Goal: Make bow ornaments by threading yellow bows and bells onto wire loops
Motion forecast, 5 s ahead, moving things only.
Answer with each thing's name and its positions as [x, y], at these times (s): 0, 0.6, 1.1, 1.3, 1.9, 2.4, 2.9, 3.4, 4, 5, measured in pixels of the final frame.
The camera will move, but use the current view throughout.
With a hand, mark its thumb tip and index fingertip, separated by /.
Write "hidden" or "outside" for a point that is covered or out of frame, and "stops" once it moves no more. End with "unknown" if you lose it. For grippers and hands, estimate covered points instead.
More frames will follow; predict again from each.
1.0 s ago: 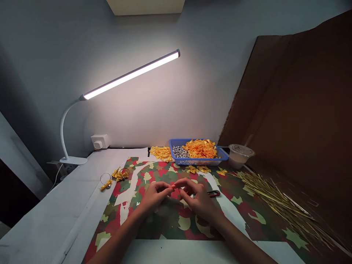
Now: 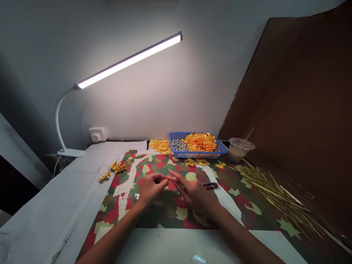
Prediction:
thin wire loop with small silver bell: [168, 179] [172, 183] [175, 183] [176, 183] [176, 180] [179, 182] [179, 180] [177, 180] [179, 176] [179, 180]
left hand: [170, 179]/[170, 183] [173, 186]/[175, 190] [176, 184]/[175, 189] [177, 183]/[175, 190] [175, 181]/[176, 184] [179, 183]/[174, 176] [180, 182]/[174, 177] [179, 181]/[174, 176] [177, 179]/[170, 173] [180, 185]/[180, 183]
right hand: [176, 185]/[166, 170] [176, 186]/[168, 182] [178, 184]/[175, 185] [177, 183]/[179, 183] [178, 179]/[185, 174] [180, 177]/[185, 173] [183, 179]/[183, 174] [179, 179]/[183, 172] [182, 175]/[186, 169] [181, 179]/[183, 169]

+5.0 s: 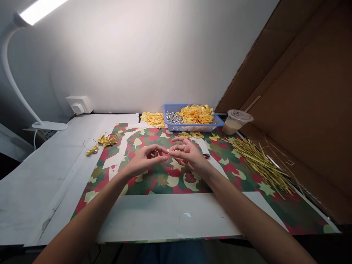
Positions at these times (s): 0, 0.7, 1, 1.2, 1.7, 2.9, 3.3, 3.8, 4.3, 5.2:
left hand: [169, 157]/[169, 155] [169, 158]/[168, 159] [165, 151]/[164, 152] [165, 150]/[163, 152] [168, 153]/[166, 155] [169, 153]/[166, 158] [167, 153]/[165, 156] [165, 150]/[163, 154] [166, 149]/[164, 154] [168, 148]/[164, 153]
right hand: [170, 151]/[173, 141] [169, 151]/[172, 140] [168, 150]/[172, 150] [165, 152]/[170, 153] [168, 152]/[169, 154] [167, 153]/[170, 155] [170, 151]/[170, 152] [166, 153]/[167, 155] [167, 152]/[168, 155] [169, 150]/[167, 152]

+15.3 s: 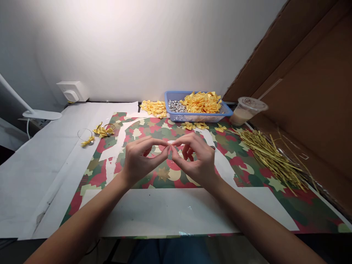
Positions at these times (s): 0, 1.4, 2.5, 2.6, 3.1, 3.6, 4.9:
thin wire loop with small silver bell: [170, 145] [169, 142] [156, 146] [156, 146] [156, 146] [156, 146] [171, 155]
left hand: [167, 146]/[168, 148] [164, 144]/[165, 143] [152, 138]/[150, 134] [152, 138]/[150, 134] [152, 137]/[147, 133] [152, 137]/[148, 134] [170, 155]/[171, 163]
right hand: [173, 147]/[173, 148] [176, 145]/[174, 144] [160, 152]/[158, 156] [160, 152]/[159, 156] [161, 154]/[162, 158] [161, 153]/[162, 158] [177, 157]/[177, 158]

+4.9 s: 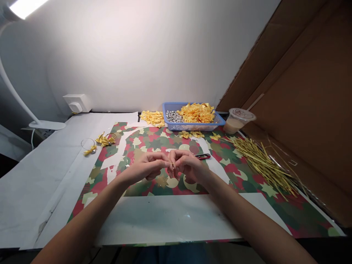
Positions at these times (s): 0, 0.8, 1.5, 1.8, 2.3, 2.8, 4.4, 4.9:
thin wire loop with small silver bell: [170, 163] [167, 159] [167, 160] [167, 160] [165, 159] [165, 159] [161, 160] [161, 159]
left hand: [169, 163]/[170, 170] [164, 158]/[162, 164] [164, 159]/[163, 166] [163, 160]/[163, 166] [163, 159]/[163, 165] [163, 159]/[162, 165] [158, 158]/[160, 166] [157, 157]/[159, 165]
right hand: [175, 165]/[176, 166] [171, 162]/[172, 166] [172, 160]/[171, 166] [173, 160]/[173, 167] [169, 162]/[170, 160] [168, 160]/[170, 162] unknown

